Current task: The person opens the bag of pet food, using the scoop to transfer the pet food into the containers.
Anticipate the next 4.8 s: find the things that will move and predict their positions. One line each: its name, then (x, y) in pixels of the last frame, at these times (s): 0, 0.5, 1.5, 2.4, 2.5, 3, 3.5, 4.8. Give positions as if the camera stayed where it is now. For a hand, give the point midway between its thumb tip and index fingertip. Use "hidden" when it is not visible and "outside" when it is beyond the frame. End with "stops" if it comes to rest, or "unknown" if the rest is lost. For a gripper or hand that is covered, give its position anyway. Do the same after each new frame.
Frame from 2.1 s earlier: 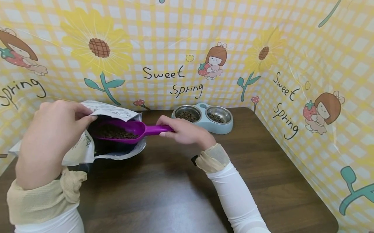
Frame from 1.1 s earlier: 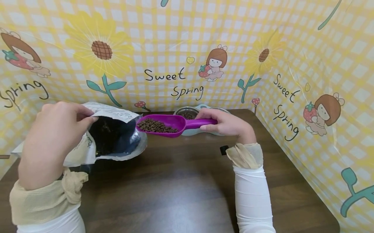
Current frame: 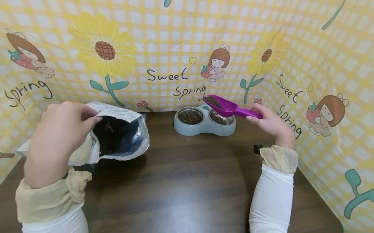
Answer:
purple plastic scoop: (228, 108) (240, 115) (239, 120) (236, 117) (236, 117) (235, 116) (236, 116) (239, 115)
right hand: (239, 115) (248, 120) (245, 122) (239, 118) (239, 118) (238, 117) (239, 117) (242, 116)

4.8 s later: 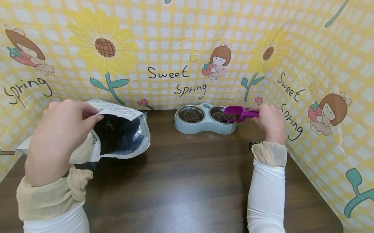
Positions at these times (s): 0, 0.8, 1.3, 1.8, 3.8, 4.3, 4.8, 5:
purple plastic scoop: (240, 114) (238, 113) (241, 112) (241, 111) hidden hidden (246, 118) (246, 120)
right hand: (243, 115) (242, 114) (248, 112) (250, 110) unknown

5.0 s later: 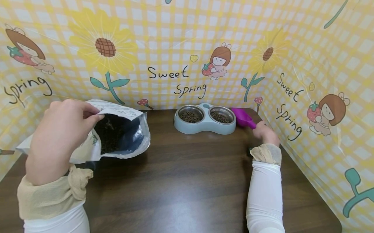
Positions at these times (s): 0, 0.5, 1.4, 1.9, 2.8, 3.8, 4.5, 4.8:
right hand: (253, 126) (246, 134) (245, 137) (246, 136) (179, 119) (141, 139) (139, 139) (137, 135)

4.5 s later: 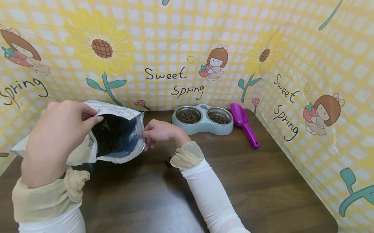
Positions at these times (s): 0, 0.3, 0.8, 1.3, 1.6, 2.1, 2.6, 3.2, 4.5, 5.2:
teal and white pet food bag: (92, 136) (91, 136) (97, 130) (102, 125) (109, 121) (113, 119) (115, 118) stops
left hand: (96, 117) (99, 120) (99, 118) (91, 113) (83, 103) (78, 95) (80, 94) (79, 93) (65, 83) (79, 84)
right hand: (137, 140) (134, 136) (128, 121) (138, 103) (141, 99) (140, 97) (153, 88) (148, 86) (152, 85) (152, 86)

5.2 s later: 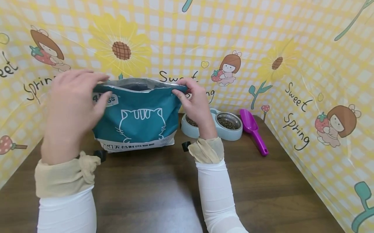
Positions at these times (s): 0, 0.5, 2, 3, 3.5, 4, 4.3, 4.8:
left hand: (102, 84) (106, 82) (118, 88) (131, 90) (138, 91) (137, 90) (137, 90) (145, 90)
right hand: (168, 88) (168, 88) (150, 87) (146, 93) (141, 92) (152, 89) (163, 89) (163, 92)

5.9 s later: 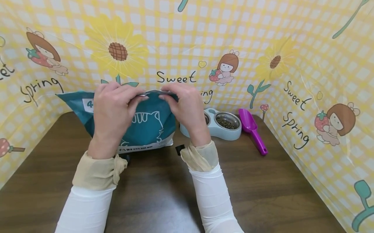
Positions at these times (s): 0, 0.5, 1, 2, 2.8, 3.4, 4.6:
left hand: (141, 92) (131, 92) (123, 90) (102, 87) (90, 86) (86, 85) (72, 77)
right hand: (155, 93) (161, 90) (163, 90) (165, 89) (166, 89) (166, 89) (169, 85)

